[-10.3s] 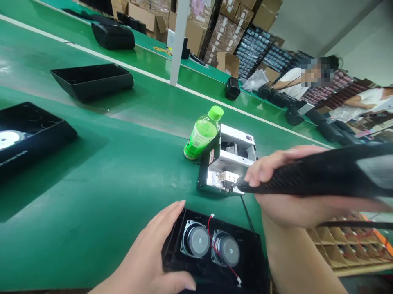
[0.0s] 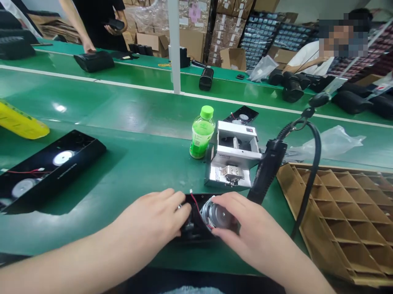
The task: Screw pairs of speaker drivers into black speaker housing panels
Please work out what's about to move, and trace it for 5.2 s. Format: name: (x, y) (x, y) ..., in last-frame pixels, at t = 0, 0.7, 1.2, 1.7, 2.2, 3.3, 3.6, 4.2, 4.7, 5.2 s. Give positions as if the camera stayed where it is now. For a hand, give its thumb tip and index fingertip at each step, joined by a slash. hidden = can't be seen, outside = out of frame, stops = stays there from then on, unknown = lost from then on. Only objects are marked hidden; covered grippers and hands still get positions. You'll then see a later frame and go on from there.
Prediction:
black electric screwdriver: (267, 171) (267, 171) (267, 171) (267, 171) (267, 171) (267, 171) (267, 171) (267, 171) (290, 180) (303, 187)
black speaker housing panel: (193, 218) (193, 218) (193, 218) (193, 218) (193, 218) (193, 218) (193, 218) (189, 216) (185, 214) (184, 211)
round silver speaker driver: (181, 219) (173, 224) (176, 216) (169, 209) hidden (175, 212) (175, 204) hidden hidden hidden
round silver speaker driver: (217, 215) (245, 209) (224, 216) (220, 219) (233, 221) (214, 228) (212, 231) (209, 227) (201, 216) (192, 218)
left hand: (174, 222)/(181, 217) (163, 228)/(173, 229) (172, 226)/(186, 213) (192, 236)/(205, 232) (180, 221)/(181, 229) (166, 221)/(181, 219) (173, 210)/(183, 210) unknown
right hand: (214, 228)/(208, 204) (231, 203)/(226, 188) (220, 222)/(214, 193) (216, 217)/(206, 201) (225, 213)/(212, 203) (209, 227)/(203, 214) (207, 225)/(201, 210) unknown

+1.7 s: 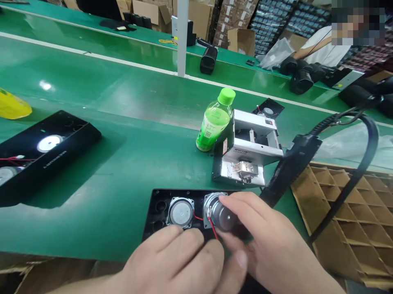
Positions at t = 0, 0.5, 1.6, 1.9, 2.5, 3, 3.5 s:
black electric screwdriver: (291, 170) (291, 170) (291, 170) (291, 170) (291, 170) (325, 184) (347, 195)
black speaker housing panel: (196, 217) (196, 217) (196, 217) (196, 217) (194, 214) (192, 212) (191, 209)
round silver speaker driver: (181, 213) hidden (183, 211) (184, 204) hidden hidden hidden
round silver speaker driver: (221, 213) (234, 215) (214, 221) (212, 223) (209, 219) (201, 208) (192, 210)
left hand: (213, 248)/(226, 243) (186, 218)/(188, 228) (172, 220)/(188, 217) (181, 209)/(191, 209) unknown
right hand: (232, 220)/(222, 203) (240, 215)/(226, 204) (217, 225)/(212, 212) (215, 224)/(209, 207) unknown

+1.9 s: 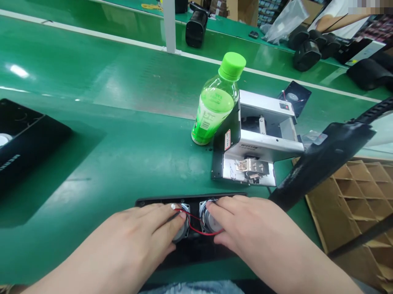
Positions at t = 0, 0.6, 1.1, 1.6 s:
black electric screwdriver: (319, 162) (319, 162) (383, 199) outside
black speaker housing panel: (192, 229) (190, 225) (188, 222) (186, 218)
round silver speaker driver: (212, 216) (209, 212) (200, 202) (191, 204)

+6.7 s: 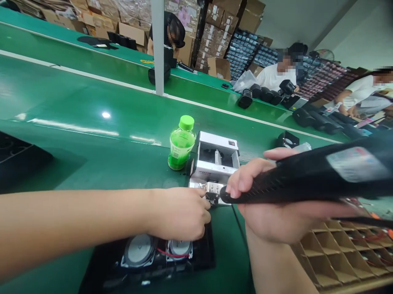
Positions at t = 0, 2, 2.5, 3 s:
black electric screwdriver: hidden (353, 209) (349, 289) (333, 270)
black speaker housing panel: (149, 257) (180, 272) (184, 271) (183, 271)
round silver speaker driver: (179, 246) (205, 261) (206, 259) (206, 259)
left hand: (196, 225)/(186, 232) (199, 272)/(206, 255) (191, 262)/(205, 252) (193, 260)/(205, 255)

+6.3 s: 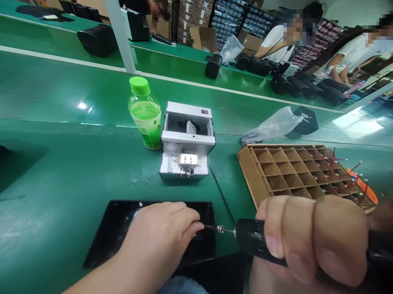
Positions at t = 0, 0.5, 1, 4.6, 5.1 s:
black speaker housing panel: (154, 234) (154, 234) (154, 238) (150, 227) (151, 224)
left hand: (196, 216)/(196, 224) (198, 232)/(198, 242) (179, 235)/(188, 211) (175, 231)/(178, 212) (175, 231)/(178, 212)

